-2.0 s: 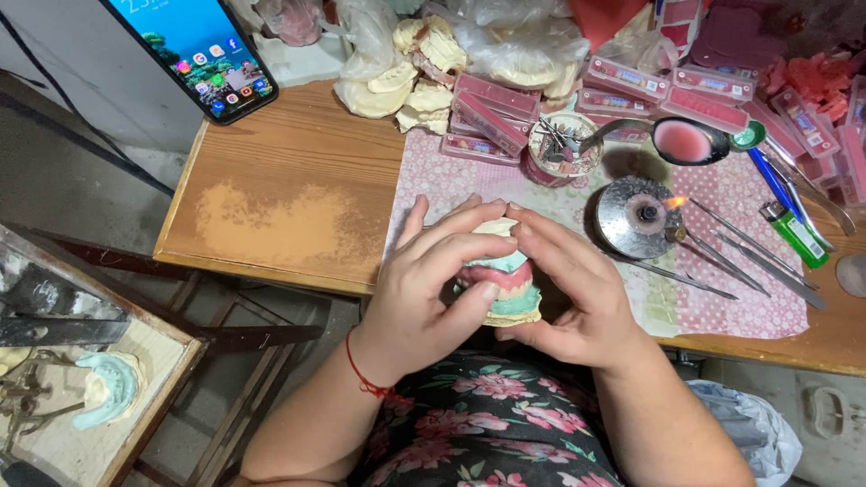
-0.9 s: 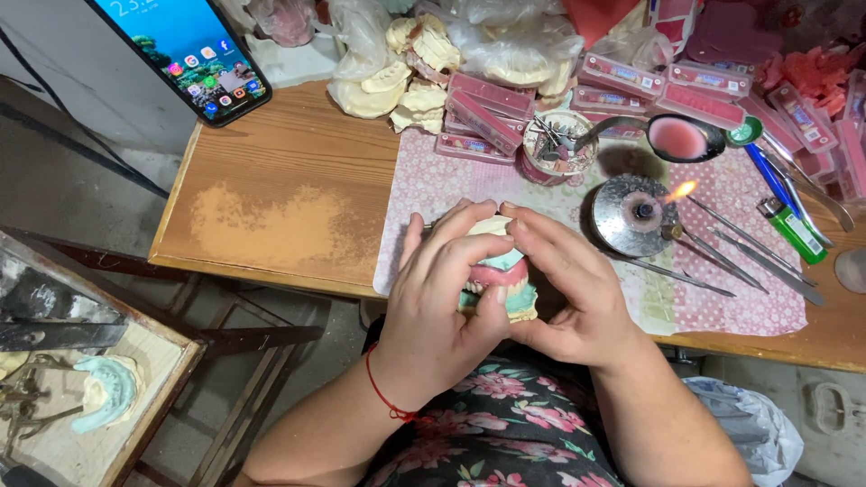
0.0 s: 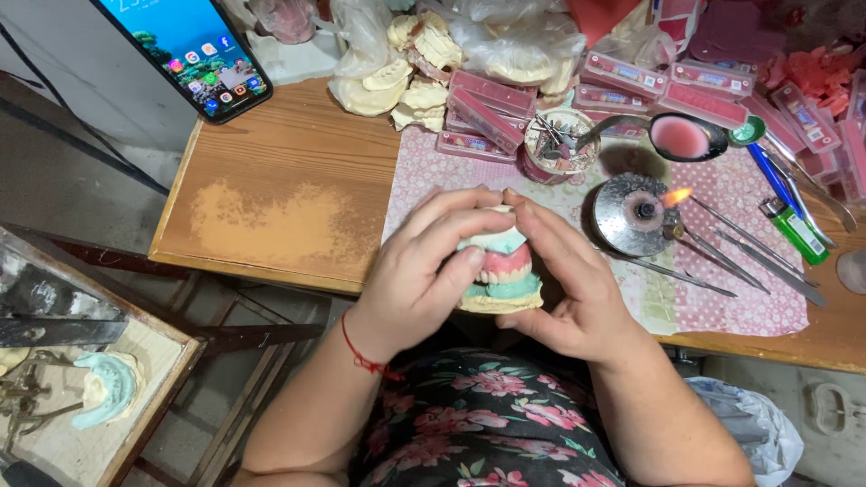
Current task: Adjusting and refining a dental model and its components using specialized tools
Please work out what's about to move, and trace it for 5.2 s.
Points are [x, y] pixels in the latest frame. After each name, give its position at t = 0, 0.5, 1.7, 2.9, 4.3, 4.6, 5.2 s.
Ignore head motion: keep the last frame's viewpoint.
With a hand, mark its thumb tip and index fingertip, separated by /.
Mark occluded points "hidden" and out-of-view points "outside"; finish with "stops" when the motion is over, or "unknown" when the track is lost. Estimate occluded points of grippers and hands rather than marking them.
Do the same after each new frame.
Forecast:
dental articulator with plaster casts and pink wax denture: [499, 264] [493, 235] [463, 227] [467, 230] [464, 228] stops
small white denture tooth: hidden hidden hidden hidden hidden [451, 131] [412, 187]
left hand: [477, 247]/[507, 220] [461, 212]/[487, 179] [419, 142]/[449, 130] [448, 140]/[457, 146] [459, 125]/[448, 143] [452, 119]/[436, 138] [403, 183]/[414, 173]
right hand: [504, 323]/[519, 216] [508, 283]/[528, 180] [473, 314]/[513, 182] [474, 324]/[513, 186] [474, 323]/[511, 187] [474, 321]/[512, 183] [546, 291]/[546, 206]

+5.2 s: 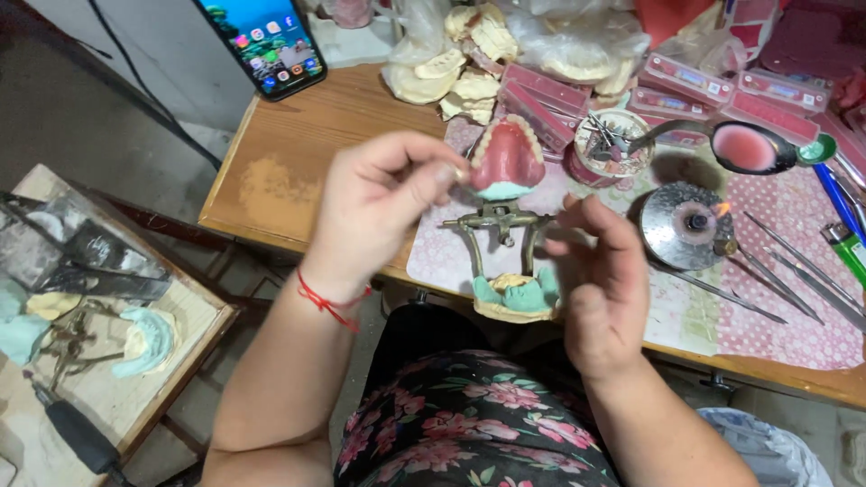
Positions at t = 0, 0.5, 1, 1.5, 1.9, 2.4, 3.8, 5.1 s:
small white denture tooth: [461, 176] [561, 280] [570, 286] [440, 265] [454, 367] outside hidden outside
dark corded rotary handpiece: [77, 432] [77, 432] [77, 432] [77, 432] [77, 432] [77, 432] [95, 436] outside
left hand: [453, 172]/[464, 163] [553, 276]/[565, 266] [559, 292]/[574, 278] [420, 261]/[430, 261] [459, 375]/[459, 352] outside [31, 443]/[47, 440] outside
right hand: [586, 293]/[593, 209] [563, 278]/[550, 270] [571, 274]/[565, 281] [806, 144]/[772, 139] [792, 225]/[784, 277] outside outside/[39, 470] outside

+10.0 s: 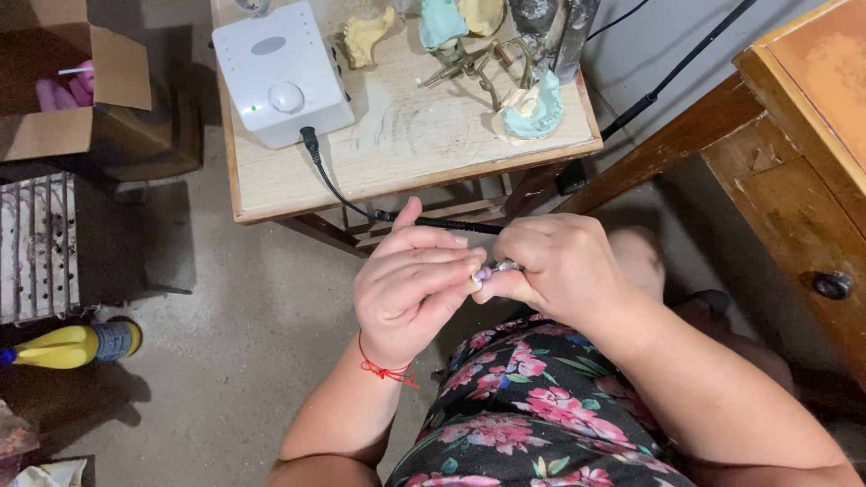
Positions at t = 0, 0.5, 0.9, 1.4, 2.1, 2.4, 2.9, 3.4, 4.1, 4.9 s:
small white denture tooth: [476, 280] [476, 282] [448, 261] hidden hidden hidden hidden hidden hidden outside
dark corded rotary handpiece: [509, 265] [509, 267] [530, 225] [430, 126] [422, 124] [422, 124] [422, 124] [422, 124] hidden hidden
left hand: [479, 281]/[479, 269] [478, 282]/[481, 271] [453, 250]/[450, 251] [360, 114]/[366, 114] [406, 155]/[427, 143] [716, 300]/[715, 301] outside outside outside outside
right hand: [476, 286]/[505, 265] [473, 289]/[501, 270] [496, 226]/[511, 230] [432, 148]/[416, 125] [454, 182]/[439, 145] [783, 327]/[798, 294] outside outside outside outside

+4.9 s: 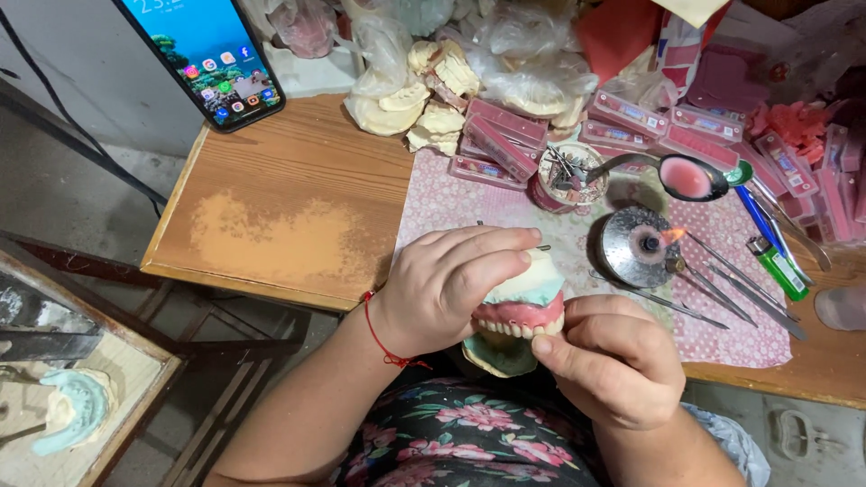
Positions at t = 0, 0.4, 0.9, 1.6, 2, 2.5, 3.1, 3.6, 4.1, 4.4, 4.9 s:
dental articulator with plaster casts and pink wax denture: [517, 311] [517, 310] [508, 299] [494, 271] stops
left hand: [537, 316]/[521, 262] [537, 314]/[520, 260] [529, 312]/[507, 236] [501, 252]/[496, 185] [497, 251]/[490, 179] [497, 251]/[488, 179] [495, 253]/[490, 179] [493, 254]/[477, 200] [488, 246]/[488, 219] [487, 246]/[488, 219] [492, 245]/[486, 210]
right hand: [537, 339]/[548, 343] [545, 345]/[539, 333] [566, 329]/[642, 289] [514, 247]/[510, 228] [507, 231]/[496, 217] [505, 233]/[497, 220] [507, 234]/[495, 224] [505, 240]/[509, 184] [503, 231]/[500, 194] [506, 228]/[499, 193] [510, 234]/[511, 197]

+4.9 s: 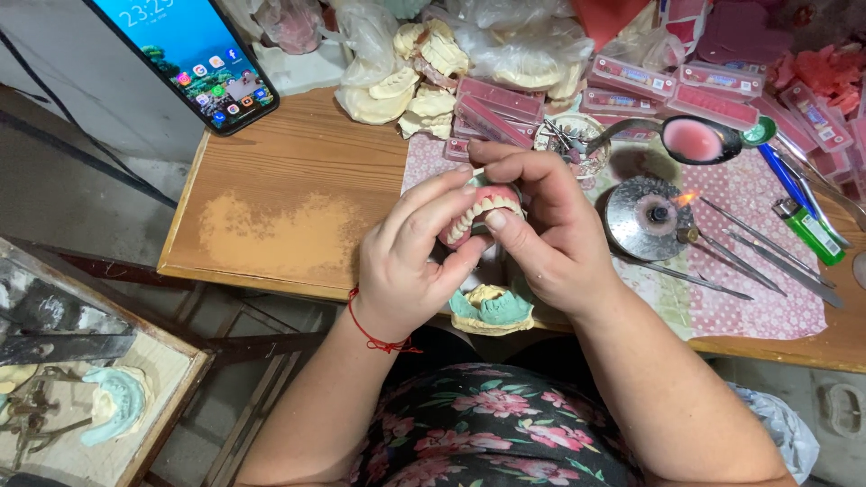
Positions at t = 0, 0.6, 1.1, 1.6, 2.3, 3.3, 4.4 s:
dental articulator with plaster casts and pink wax denture: [487, 252] [492, 261] [513, 285] [518, 301] [522, 302] [516, 290] [519, 288]
left hand: [481, 227]/[469, 191] [460, 227]/[477, 186] [488, 276]/[509, 248] [500, 296]/[519, 276] [497, 285]/[529, 251] [515, 312]/[520, 295] [511, 302]/[514, 310]
right hand: [495, 214]/[495, 177] [498, 353]/[537, 202] [513, 357]/[540, 241] [517, 363]/[546, 271] [525, 350]/[553, 268] [536, 293]/[529, 243] [535, 292]/[525, 244]

